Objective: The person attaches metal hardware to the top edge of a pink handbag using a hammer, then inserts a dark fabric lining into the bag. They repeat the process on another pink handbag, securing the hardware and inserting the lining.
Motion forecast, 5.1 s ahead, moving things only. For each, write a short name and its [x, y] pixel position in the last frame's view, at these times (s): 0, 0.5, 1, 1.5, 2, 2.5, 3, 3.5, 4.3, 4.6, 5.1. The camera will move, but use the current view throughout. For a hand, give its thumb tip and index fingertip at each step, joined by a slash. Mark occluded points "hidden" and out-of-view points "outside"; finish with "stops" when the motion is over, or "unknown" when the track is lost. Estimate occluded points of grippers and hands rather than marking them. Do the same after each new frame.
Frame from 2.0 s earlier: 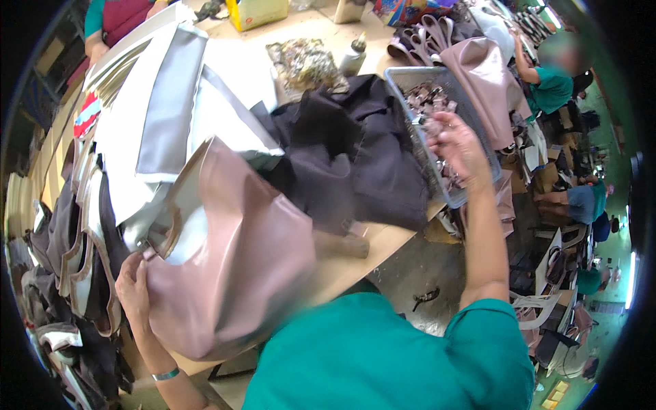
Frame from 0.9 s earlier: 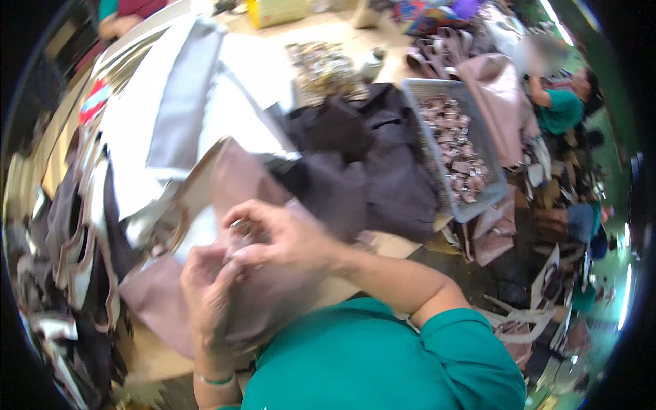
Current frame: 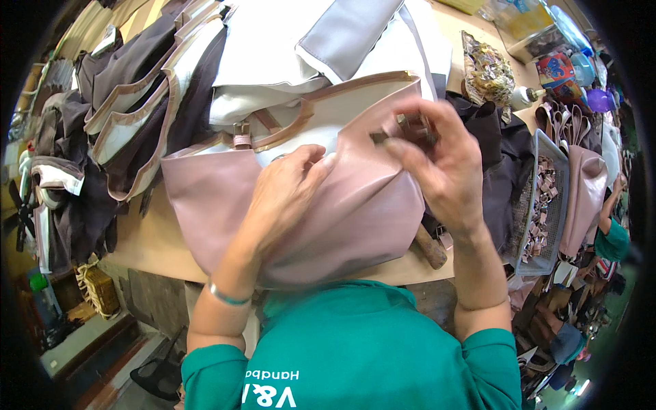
pink leather handbag shell: [302, 200] [290, 196] [297, 199] [296, 204] [295, 204] stops
metal buckle with pink tab: [395, 131] [354, 91] [338, 88] [348, 102] [349, 105] [348, 108] stops
left hand: [329, 161]/[322, 154] [351, 157]/[336, 143] [355, 138]/[341, 144] [364, 145]/[367, 152] [364, 154]/[359, 145] [363, 147]/[358, 148] [363, 147]/[359, 150] [361, 150]/[358, 150] [361, 149]/[359, 150] [360, 147]/[358, 149] [359, 144]/[361, 152]
right hand: [389, 144]/[396, 110] [353, 108]/[342, 85] [333, 84]/[339, 85] [343, 96]/[350, 93] [343, 98]/[351, 97] [344, 101]/[349, 101] [345, 102]/[349, 102] stops

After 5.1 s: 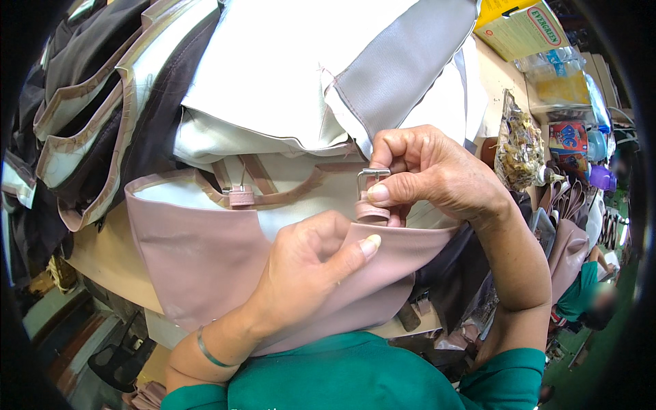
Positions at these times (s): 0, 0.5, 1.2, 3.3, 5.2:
pink leather handbag shell: [266, 264] [266, 264] [268, 269] hidden [234, 255]
metal buckle with pink tab: [372, 199] [373, 199] [375, 194] hidden [349, 313]
hammer with wooden handle: [409, 316] [409, 316] [409, 316] [409, 316] [401, 286]
right hand: [368, 191]/[376, 187] [373, 189]/[378, 189] [385, 237]/[362, 181] unknown

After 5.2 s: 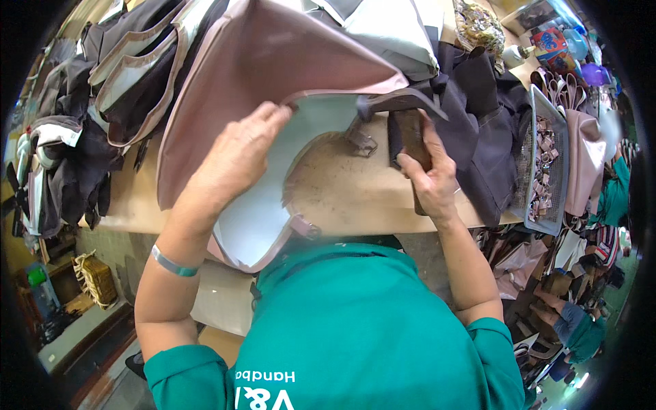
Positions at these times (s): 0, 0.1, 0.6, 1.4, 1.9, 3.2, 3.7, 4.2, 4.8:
pink leather handbag shell: [256, 113] [268, 112] [260, 107] [260, 110] [259, 120] [254, 129] [246, 130] [252, 132] [252, 132]
metal buckle with pink tab: [361, 143] [366, 137] [385, 112] [385, 112] [385, 112] hidden hidden hidden hidden
hammer with wooden handle: [412, 138] [415, 155] [367, 202] [413, 189] stops
dark fabric lining with pink trim: [133, 31] [133, 31] [133, 31] [133, 31] [133, 31] [133, 31] [148, 15] [132, 20] outside
left hand: [258, 139]/[288, 114] [250, 112]/[275, 73] [279, 118]/[305, 81] [262, 153]/[282, 125] [289, 158]/[304, 137] [142, 26]/[133, 21] [107, 46]/[110, 37] [106, 74]/[105, 51] [100, 87]/[115, 75]
right hand: [401, 159]/[413, 119] [404, 177]/[415, 139] [371, 206]/[356, 177] [444, 156]/[447, 141] [493, 134]/[493, 123] [269, 31]/[251, 19] [226, 21]/[214, 17] [153, 47]/[162, 42] [137, 9]/[142, 13]

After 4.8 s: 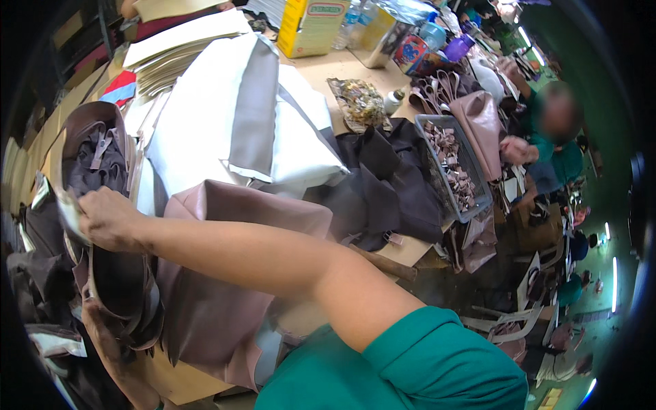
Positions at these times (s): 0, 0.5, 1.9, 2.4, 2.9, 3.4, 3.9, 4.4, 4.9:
pink leather handbag shell: [231, 282] [231, 282] [231, 282] [231, 282] [231, 282] [231, 282] [231, 282] [231, 282] [217, 272]
dark fabric lining with pink trim: [102, 190] [148, 96] [263, 188] [272, 140] [291, 182] [287, 213] [275, 195] [282, 212] [353, 125]
left hand: [85, 304]/[88, 285] [104, 265]/[86, 252] [168, 234]/[170, 183] [84, 233]/[76, 149] [141, 208]/[156, 130] [117, 214]/[124, 133] [145, 191]/[145, 114] [230, 216]/[272, 127] [282, 337]/[277, 321]
right hand: [82, 221]/[87, 222] outside [363, 152]/[361, 140] [419, 86]/[402, 74] [365, 194]/[366, 165] [360, 181]/[351, 172] [309, 251]/[301, 232] [351, 171]/[328, 153] [416, 96]/[400, 77]

